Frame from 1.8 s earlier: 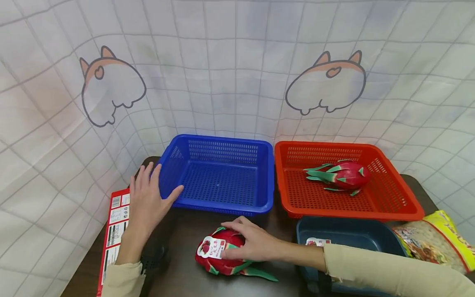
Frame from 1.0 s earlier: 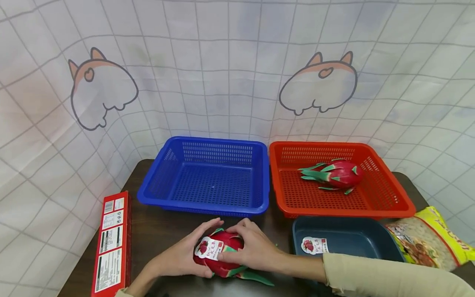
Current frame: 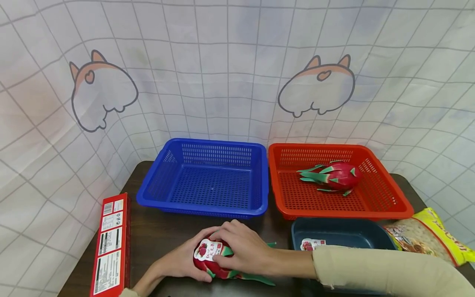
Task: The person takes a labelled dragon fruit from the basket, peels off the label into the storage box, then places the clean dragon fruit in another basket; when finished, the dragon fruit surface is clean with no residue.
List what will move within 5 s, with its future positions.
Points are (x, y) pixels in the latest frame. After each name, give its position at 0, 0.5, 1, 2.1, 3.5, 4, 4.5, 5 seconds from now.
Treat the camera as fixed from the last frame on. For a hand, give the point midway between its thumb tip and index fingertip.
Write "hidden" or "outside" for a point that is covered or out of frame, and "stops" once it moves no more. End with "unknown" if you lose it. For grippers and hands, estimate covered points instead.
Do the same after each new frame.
white fruit label with red print: (209, 250) (207, 251) (207, 252) (206, 253) (251, 259) (315, 253) (349, 258) (345, 259)
right hand: (213, 245) (208, 242) (207, 241) (204, 239) (249, 240) (308, 238) (336, 245) (333, 250)

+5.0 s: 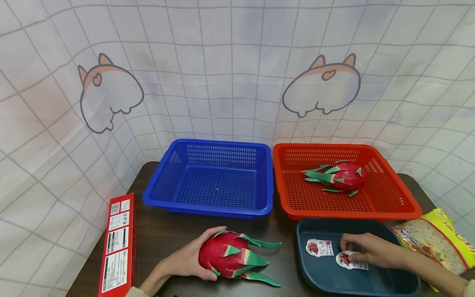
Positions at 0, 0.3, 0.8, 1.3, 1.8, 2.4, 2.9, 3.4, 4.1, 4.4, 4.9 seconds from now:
red dragon fruit with green tips: (228, 255) (228, 255) (227, 255) (227, 255) (226, 255) (228, 256) (229, 256) (228, 256) (241, 241) (283, 215) (333, 190)
left hand: (221, 245) (221, 245) (221, 245) (221, 245) (221, 244) (225, 247) (225, 249) (225, 251) (237, 239) (276, 212) (324, 188)
right hand: (339, 251) (339, 253) (336, 250) (345, 245) (380, 205) (395, 192) (391, 196) stops

